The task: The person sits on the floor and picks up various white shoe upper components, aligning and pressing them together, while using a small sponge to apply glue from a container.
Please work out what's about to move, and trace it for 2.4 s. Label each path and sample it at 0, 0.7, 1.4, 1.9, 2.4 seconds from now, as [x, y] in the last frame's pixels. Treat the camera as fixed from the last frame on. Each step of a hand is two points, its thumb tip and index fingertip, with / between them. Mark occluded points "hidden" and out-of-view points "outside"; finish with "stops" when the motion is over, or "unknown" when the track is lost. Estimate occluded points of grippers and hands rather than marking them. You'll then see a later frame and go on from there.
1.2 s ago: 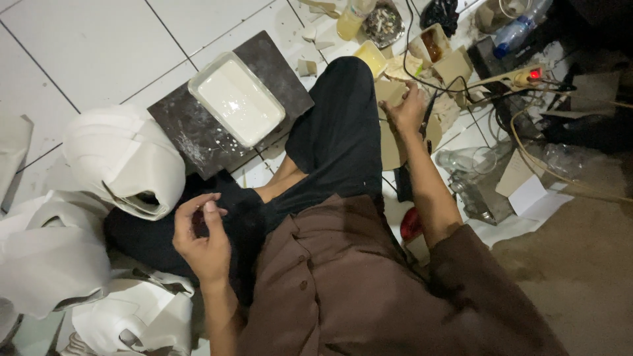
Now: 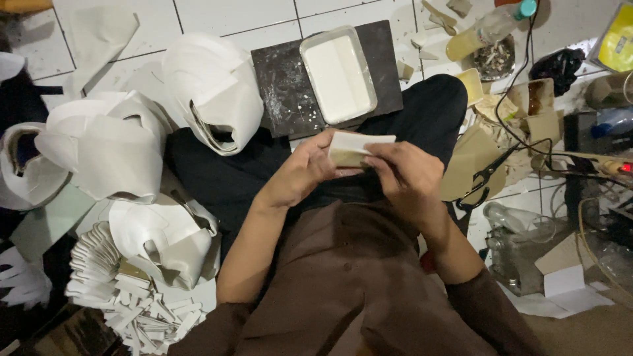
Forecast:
small beige and white sponge pad: [358, 149] [335, 138] [336, 139] [331, 152] [323, 179]
left hand: [341, 158]/[359, 136] [334, 144]/[328, 121] [334, 139]/[332, 124] [327, 142]/[329, 140] [313, 182]/[317, 185]
right hand: [364, 157]/[366, 150] [347, 149]/[351, 130] [345, 157]/[357, 142] [327, 176]/[328, 172] [324, 192]/[320, 160]

